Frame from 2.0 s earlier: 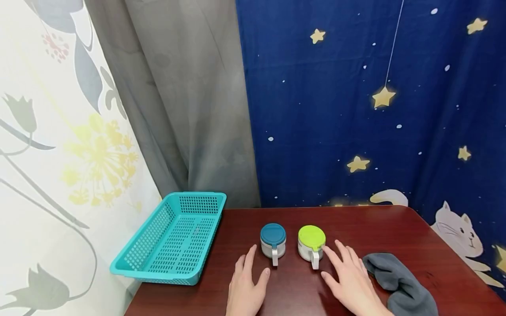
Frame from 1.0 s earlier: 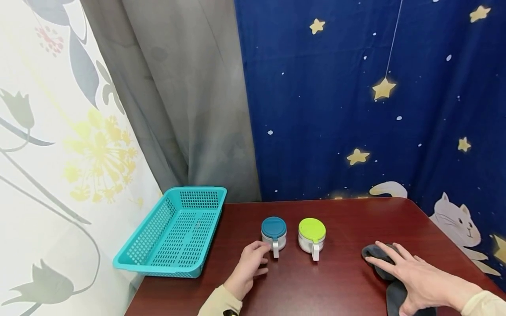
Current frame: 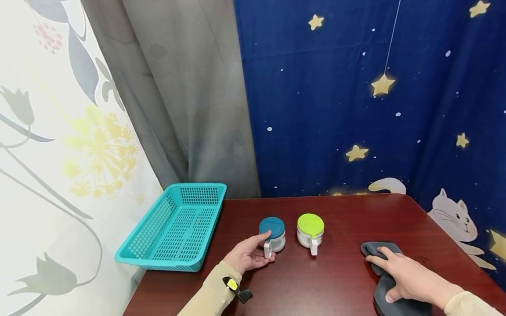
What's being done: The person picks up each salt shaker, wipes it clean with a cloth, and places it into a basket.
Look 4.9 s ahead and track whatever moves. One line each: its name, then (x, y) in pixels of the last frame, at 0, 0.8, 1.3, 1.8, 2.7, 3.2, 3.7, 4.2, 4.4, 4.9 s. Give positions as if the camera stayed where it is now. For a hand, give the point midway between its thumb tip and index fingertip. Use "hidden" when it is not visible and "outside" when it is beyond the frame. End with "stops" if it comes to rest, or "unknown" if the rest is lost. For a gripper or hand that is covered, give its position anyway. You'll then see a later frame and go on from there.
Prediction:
salt shaker with blue lid: (272, 234) (258, 240) (260, 236) (273, 238) (268, 233) (270, 237) (275, 242) (276, 243) (276, 244) (279, 247)
dark gray cloth: (391, 281) (392, 282) (370, 254) (309, 236) (292, 249) (292, 246) (296, 244) (298, 264) (299, 265) (302, 251)
left hand: (265, 240) (253, 244) (255, 239) (267, 243) (264, 238) (265, 246) (263, 251) (261, 251) (263, 250) (260, 254)
right hand: (372, 280) (378, 268) (362, 242) (306, 224) (286, 242) (287, 235) (291, 231) (291, 244) (292, 245) (296, 235)

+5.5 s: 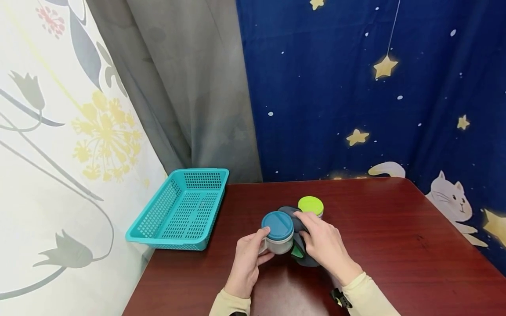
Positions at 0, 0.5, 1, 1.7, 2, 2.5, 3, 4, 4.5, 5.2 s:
salt shaker with blue lid: (278, 232) (279, 233) (290, 244) (291, 245) (293, 247) (300, 259) (299, 260) (284, 239) (270, 226) (268, 229)
dark gray cloth: (300, 239) (301, 246) (302, 220) (313, 251) (313, 245) (294, 228) (301, 235) (308, 238) (293, 237) (284, 227)
left hand: (265, 234) (266, 233) (271, 246) (277, 241) (278, 243) (285, 254) (283, 252) (269, 235) (257, 232) (260, 237)
right hand: (293, 224) (293, 228) (300, 214) (294, 230) (293, 226) (291, 226) (291, 237) (294, 223) (286, 224) (281, 224)

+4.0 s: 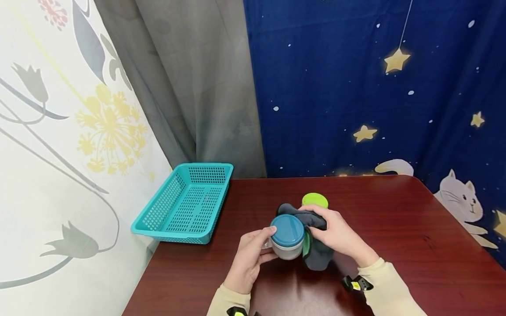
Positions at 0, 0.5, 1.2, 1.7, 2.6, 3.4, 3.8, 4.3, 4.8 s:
salt shaker with blue lid: (288, 236) (274, 223) (271, 226) (267, 227) (277, 231) (272, 229) (272, 230) (283, 234) (281, 234)
dark gray cloth: (311, 235) (297, 234) (288, 224) (282, 232) (296, 227) (286, 231) (287, 232) (300, 227) (297, 227)
left hand: (273, 232) (261, 229) (264, 234) (265, 239) (272, 240) (269, 245) (271, 246) (279, 242) (276, 243)
right hand: (298, 221) (290, 221) (285, 221) (278, 229) (290, 216) (280, 226) (280, 227) (294, 213) (292, 214)

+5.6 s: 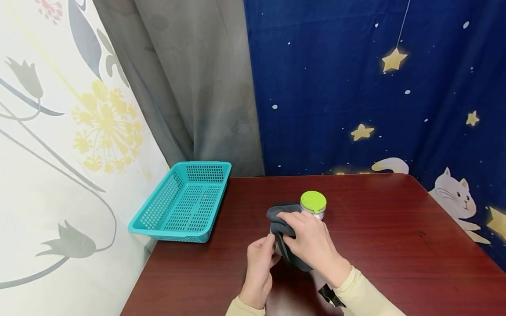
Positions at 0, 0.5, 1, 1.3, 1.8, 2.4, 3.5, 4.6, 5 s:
salt shaker with blue lid: (277, 244) (277, 246) (282, 236) (280, 236) (282, 248) (283, 252) (286, 243) (272, 217) (264, 204)
dark gray cloth: (285, 232) (286, 233) (297, 229) (293, 228) (288, 231) (288, 234) (297, 228) (299, 238) (302, 242)
left hand: (270, 245) (272, 246) (275, 244) (273, 246) (275, 247) (275, 250) (277, 245) (264, 223) (245, 214)
right hand: (276, 226) (278, 225) (291, 213) (289, 214) (278, 228) (277, 231) (290, 211) (291, 219) (292, 224)

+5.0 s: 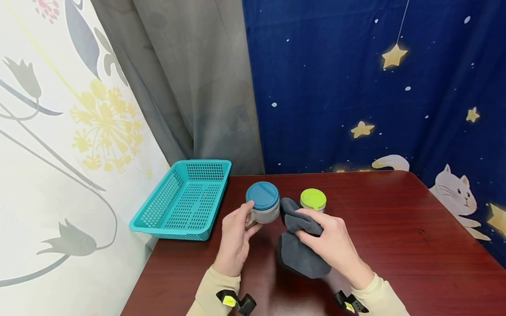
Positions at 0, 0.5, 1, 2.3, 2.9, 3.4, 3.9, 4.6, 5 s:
salt shaker with blue lid: (263, 202) (242, 189) (212, 171) (191, 185) (183, 189) stops
dark gray cloth: (301, 240) (310, 241) (318, 245) (323, 250) (322, 252) (324, 253) stops
left hand: (244, 212) (221, 194) (195, 170) (173, 186) (165, 190) (168, 190) (166, 190) (201, 165) (234, 168)
right hand: (291, 222) (302, 222) (310, 225) (314, 231) (314, 233) (316, 234) stops

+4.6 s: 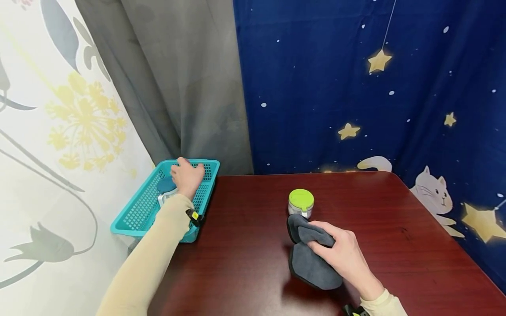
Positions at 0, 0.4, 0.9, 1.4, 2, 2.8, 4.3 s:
salt shaker with green lid: (300, 203) (300, 203) (300, 203) (300, 203) (300, 203) (304, 203) (288, 212)
dark gray cloth: (311, 253) (313, 255) (315, 254) (314, 256) (315, 258) (317, 260) (311, 238)
left hand: (189, 165) (223, 168) (264, 186) (277, 197) (287, 207) (298, 212) (281, 219)
right hand: (305, 234) (308, 234) (310, 233) (308, 235) (309, 237) (310, 239) (308, 220)

